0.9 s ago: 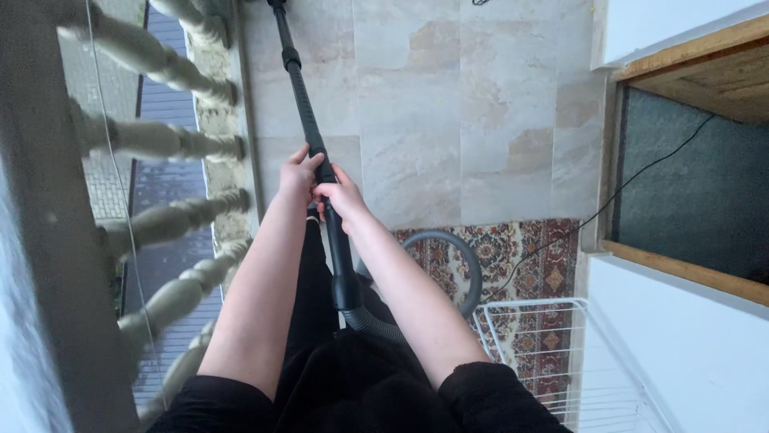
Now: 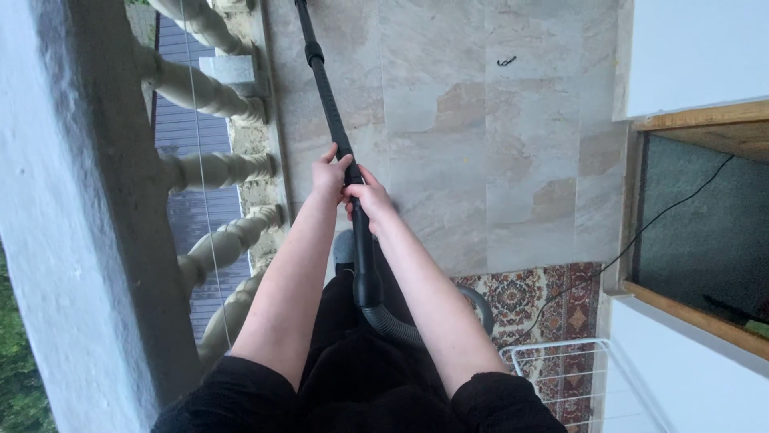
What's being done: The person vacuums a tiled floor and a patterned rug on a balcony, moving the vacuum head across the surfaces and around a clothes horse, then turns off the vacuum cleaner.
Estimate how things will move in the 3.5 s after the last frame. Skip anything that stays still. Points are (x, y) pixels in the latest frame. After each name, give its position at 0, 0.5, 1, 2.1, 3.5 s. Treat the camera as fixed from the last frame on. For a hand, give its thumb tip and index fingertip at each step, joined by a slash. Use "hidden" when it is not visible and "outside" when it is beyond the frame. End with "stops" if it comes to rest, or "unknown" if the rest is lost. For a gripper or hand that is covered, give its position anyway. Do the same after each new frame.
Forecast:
black vacuum cleaner wand with floor head and hose: (334, 120) (344, 64) (343, 30) outside outside
left hand: (346, 153)/(330, 144) (359, 107)/(339, 98) (357, 86)/(340, 77) (351, 53)/(335, 44) (343, 57)/(325, 46)
right hand: (343, 193)/(356, 167) (363, 136)/(371, 111) (366, 99)/(371, 76) (348, 48)/(354, 27) (331, 46)/(344, 28)

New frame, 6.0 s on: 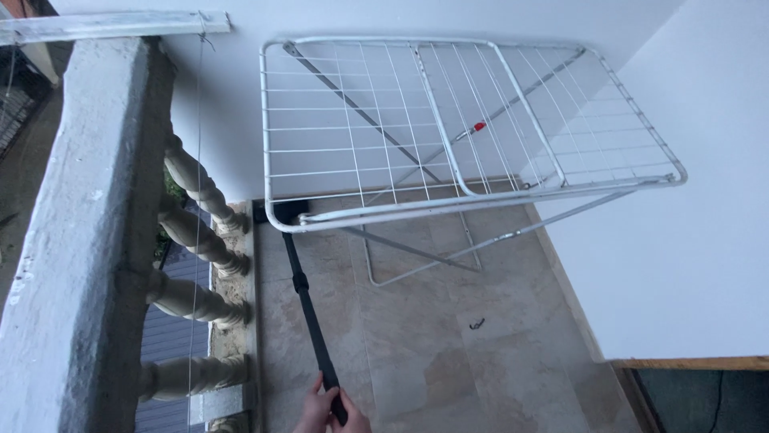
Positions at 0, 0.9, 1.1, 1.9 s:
black vacuum cleaner wand with floor head and hose: (314, 327) (332, 353) (339, 366) (347, 402)
left hand: (336, 387)/(320, 373) (344, 407)/(335, 393) (355, 421)/(343, 405) outside
right hand: (332, 415)/(342, 388) outside/(354, 415) outside/(366, 431) outside

